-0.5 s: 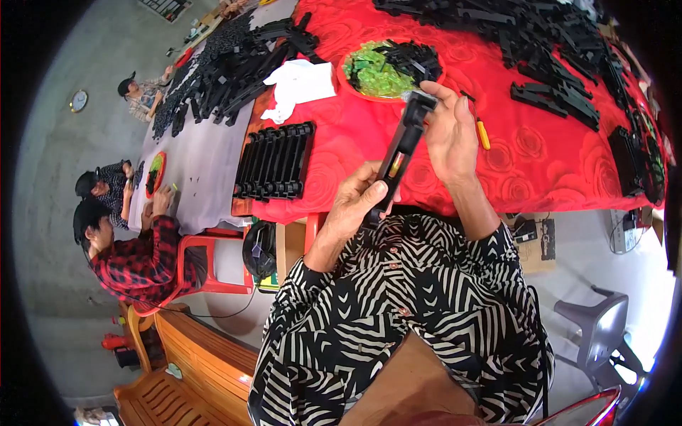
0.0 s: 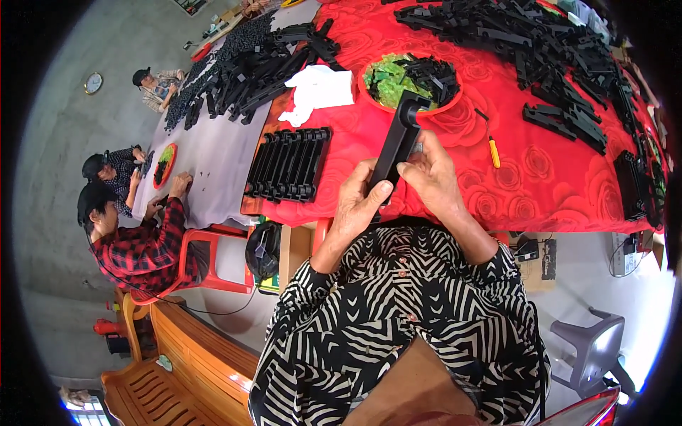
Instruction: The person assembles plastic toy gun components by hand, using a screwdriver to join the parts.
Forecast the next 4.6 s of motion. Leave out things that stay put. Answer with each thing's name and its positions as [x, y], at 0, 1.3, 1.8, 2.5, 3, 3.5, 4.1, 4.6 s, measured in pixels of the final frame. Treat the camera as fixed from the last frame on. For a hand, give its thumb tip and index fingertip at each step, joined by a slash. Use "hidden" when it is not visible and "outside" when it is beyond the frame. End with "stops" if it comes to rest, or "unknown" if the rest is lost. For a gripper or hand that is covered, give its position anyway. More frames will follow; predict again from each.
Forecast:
long black plastic component with a slot: [395, 149] [401, 152] [382, 154] [403, 152] [424, 181] [429, 183] [429, 186] [434, 186]
left hand: [391, 182]/[390, 164] [401, 191]/[391, 171] [377, 172]/[381, 162] [398, 183]/[389, 166] [414, 202]/[407, 186] [419, 195]/[407, 188] [426, 196]/[418, 190] [429, 200]/[426, 195]
right hand: [400, 164]/[404, 145] [399, 157]/[403, 150] [409, 144]/[407, 134] [403, 160]/[406, 138] [465, 125]/[439, 121] [458, 133]/[443, 135] [450, 133]/[437, 136] [444, 131]/[433, 131]

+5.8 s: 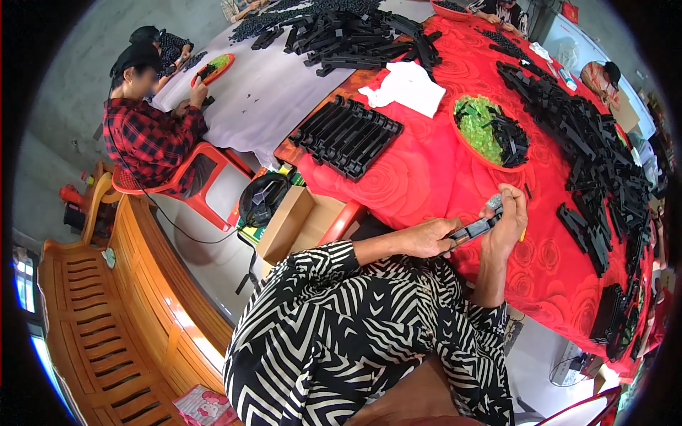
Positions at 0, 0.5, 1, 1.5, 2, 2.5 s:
long black plastic component with a slot: [469, 231] [474, 232] [473, 235] [464, 216] [446, 196] [437, 187]
left hand: [456, 240]/[455, 238] [457, 244]/[453, 242] [461, 243]/[459, 239] [441, 228]/[449, 212] [422, 201]/[432, 183] [413, 179]/[417, 173]
right hand: [507, 190]/[503, 187] [517, 193]/[514, 190] [526, 201]/[521, 195] [530, 198]/[518, 188] [502, 183]/[494, 177] [483, 185]/[483, 181]

